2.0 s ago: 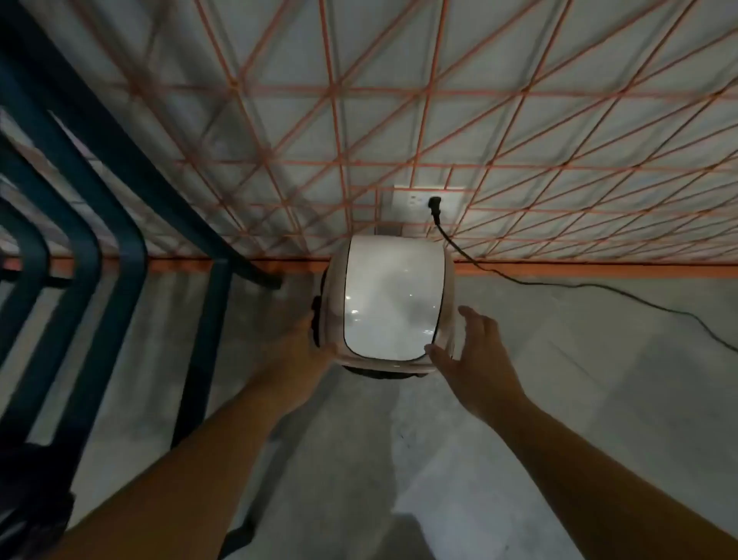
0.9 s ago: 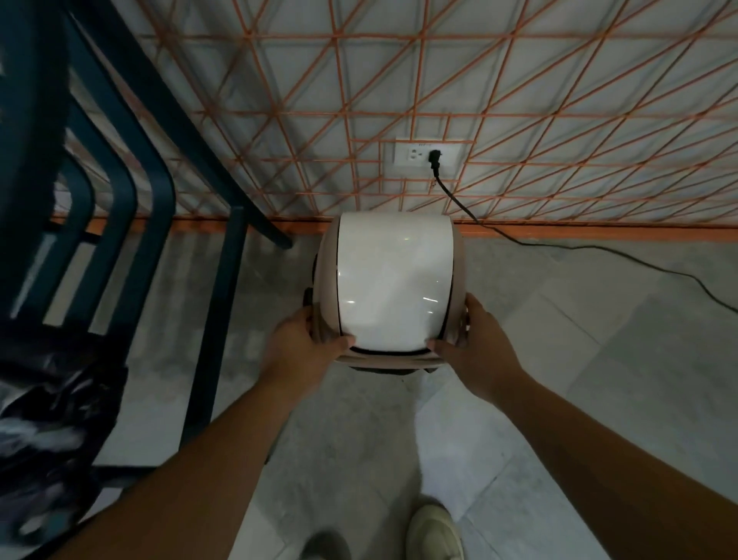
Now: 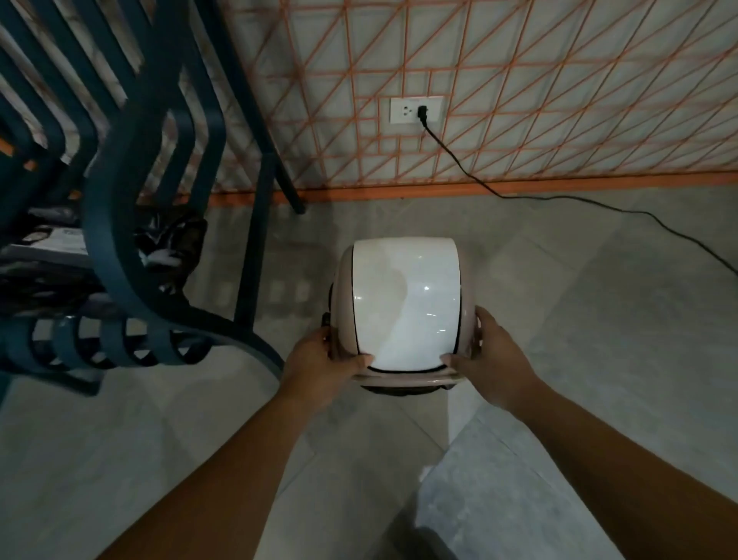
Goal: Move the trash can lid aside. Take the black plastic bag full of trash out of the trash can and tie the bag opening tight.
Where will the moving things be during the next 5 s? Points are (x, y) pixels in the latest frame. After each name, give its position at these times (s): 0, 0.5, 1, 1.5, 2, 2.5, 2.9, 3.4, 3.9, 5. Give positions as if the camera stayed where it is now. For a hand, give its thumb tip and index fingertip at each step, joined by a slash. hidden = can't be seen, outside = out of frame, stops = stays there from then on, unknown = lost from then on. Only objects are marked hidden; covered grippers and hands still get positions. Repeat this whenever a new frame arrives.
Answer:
white and beige trash can lid: (405, 307) (403, 309) (413, 301) (520, 342) (525, 370) (500, 374) (487, 377) (497, 384) (490, 394) (490, 394)
black plastic trash bag: (404, 390) (402, 384) (395, 323) stops
left hand: (374, 356)/(350, 330) (375, 358)/(359, 342) (380, 357)/(362, 337) (501, 417)/(474, 366) (508, 412)/(492, 369) (485, 404)/(470, 373) (472, 402)/(458, 376) (502, 393)/(489, 355) (348, 314)/(341, 299) (340, 313)/(339, 301)
right hand: (439, 357)/(464, 307) (433, 359)/(448, 320) (450, 362)/(464, 321) (587, 431)/(604, 387) (575, 434)/(589, 409) (534, 420)/(549, 402) (524, 418)/(530, 399) (528, 381)/(542, 357) (465, 331)/(470, 306) (440, 322)/(450, 292)

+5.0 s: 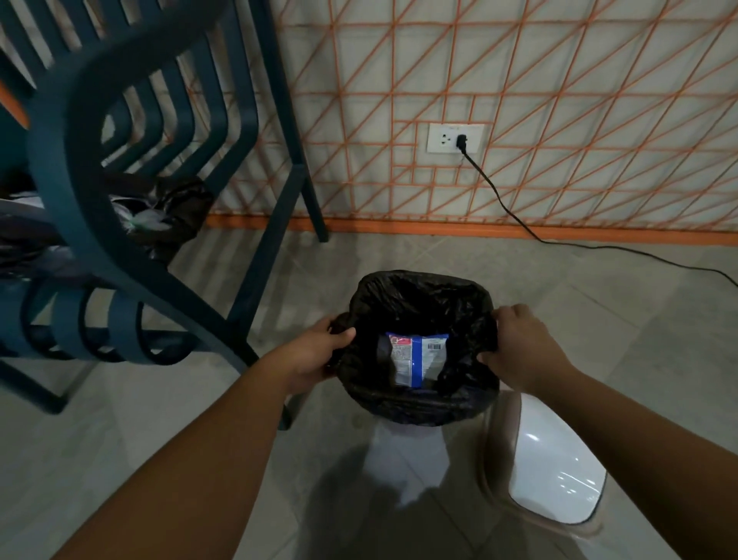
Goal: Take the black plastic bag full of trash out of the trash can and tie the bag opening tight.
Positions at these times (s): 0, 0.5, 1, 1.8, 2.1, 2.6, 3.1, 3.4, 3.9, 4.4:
black plastic trash bag: (417, 346) (407, 389) (401, 398) (410, 406) (404, 395) (402, 388) (411, 381) stops
left hand: (355, 330)/(355, 319) (350, 328)/(335, 321) (322, 363)/(327, 339) (339, 349)/(341, 366) (327, 333)/(328, 334) (338, 313)/(329, 304) (352, 300)/(347, 292) (338, 293)/(329, 298) (335, 300)/(333, 309) (339, 302)/(333, 313)
right hand: (481, 355)/(493, 319) (348, 317)/(333, 305) (342, 327)/(316, 336) (363, 325)/(375, 328) (369, 307)/(372, 304) (373, 299)/(365, 291) (423, 322)/(413, 292) (481, 345)/(497, 328) (476, 337)/(476, 362) (468, 338)/(461, 366)

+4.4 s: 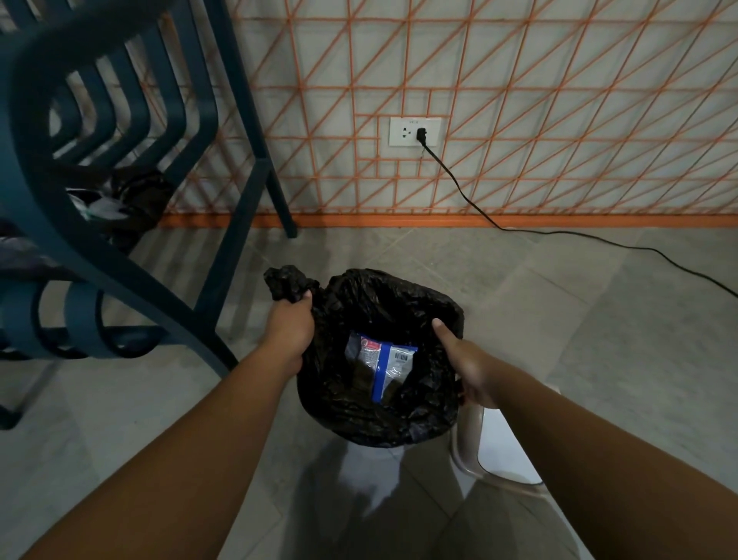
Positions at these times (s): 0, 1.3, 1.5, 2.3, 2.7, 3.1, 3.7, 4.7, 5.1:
black plastic trash bag: (379, 358) (381, 360) (378, 359) (393, 357) (409, 352) (414, 353) (413, 351) (425, 315) (415, 315)
left hand: (307, 289)/(303, 301) (321, 302)/(313, 307) (319, 301)/(310, 306) (320, 304)/(314, 304) (326, 317)/(330, 318) (332, 315)/(341, 317) (351, 304)/(357, 312) (341, 255)/(338, 262) (424, 235)/(428, 229)
right hand: (433, 316)/(428, 345) (438, 341)/(443, 369) (431, 342)/(445, 366) (448, 327)/(473, 335) (457, 332)/(457, 322) (467, 332)/(461, 325) (487, 386)/(473, 375) (499, 281)/(493, 237) (463, 191)/(420, 213)

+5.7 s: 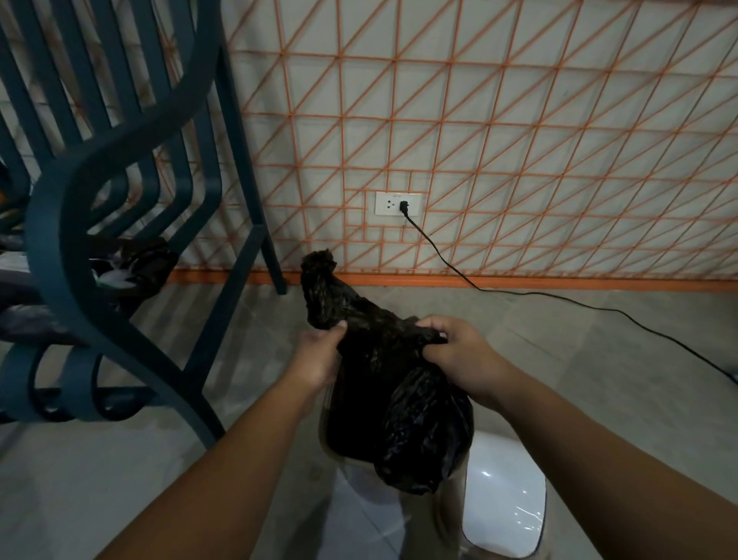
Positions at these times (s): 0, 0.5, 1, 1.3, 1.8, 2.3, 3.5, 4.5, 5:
black plastic trash bag: (398, 393) (402, 413) (402, 423) (403, 425) (397, 421) (386, 406) (389, 419) (380, 383) (384, 367)
left hand: (347, 316)/(351, 335) (348, 309)/(360, 324) (387, 343)/(377, 352) (350, 360)/(354, 349) (339, 357)/(344, 345) (345, 316)/(343, 297) (376, 337)/(370, 344) (336, 323)/(337, 321) (318, 315)/(316, 315)
right hand: (421, 354)/(406, 343) (423, 377)/(401, 373) (403, 362)/(382, 362) (385, 370)/(408, 348) (400, 376)/(394, 349) (387, 353)/(381, 321) (374, 330)/(377, 324) (429, 400)/(421, 373) (448, 342)/(451, 344)

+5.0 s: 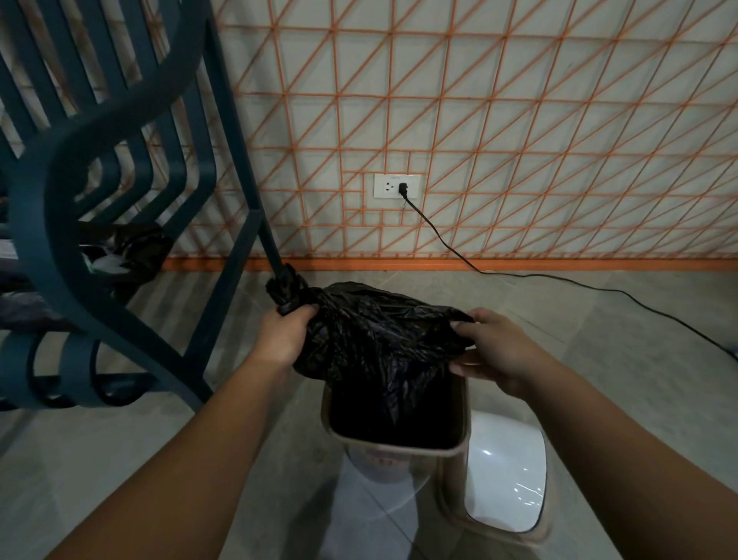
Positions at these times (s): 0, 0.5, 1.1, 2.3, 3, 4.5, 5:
black plastic trash bag: (384, 349) (388, 342) (387, 349) (390, 378) (397, 375) (380, 386) (396, 378)
left hand: (317, 298)/(315, 298) (324, 301)/(319, 298) (343, 312)/(339, 309) (382, 319)/(399, 330) (347, 297)/(343, 308) (383, 342)/(383, 336) (373, 311)/(388, 323)
right hand: (449, 323)/(451, 324) (482, 275)/(489, 255) (414, 320)/(415, 301) (393, 382)/(412, 325) (434, 326)/(425, 319) (391, 373)/(395, 333) (417, 344)/(413, 351)

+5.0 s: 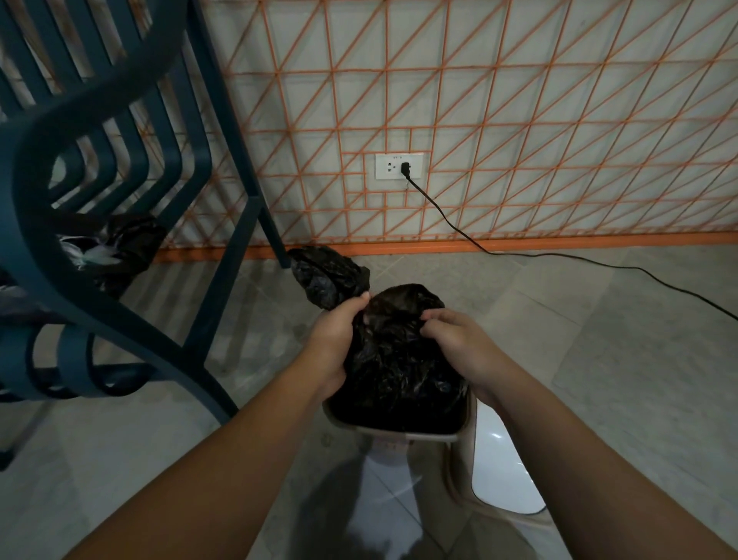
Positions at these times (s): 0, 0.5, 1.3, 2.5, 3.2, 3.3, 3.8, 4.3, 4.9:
black plastic trash bag: (395, 364) (387, 371) (401, 384) (398, 389) (397, 388) (397, 388) (394, 382) stops
left hand: (371, 296)/(386, 308) (387, 311)/(400, 310) (408, 351)/(423, 352) (383, 352)/(379, 350) (384, 345)/(381, 342) (395, 353)/(385, 342) (386, 335)/(406, 334) (366, 337)/(377, 347) (312, 339)/(328, 343)
right hand: (417, 328)/(414, 336) (395, 355)/(385, 348) (378, 334)/(377, 337) (395, 366)/(393, 346) (392, 339)/(389, 341) (396, 354)/(396, 348) (404, 347)/(413, 324) (393, 347)/(401, 335) (434, 381)/(436, 370)

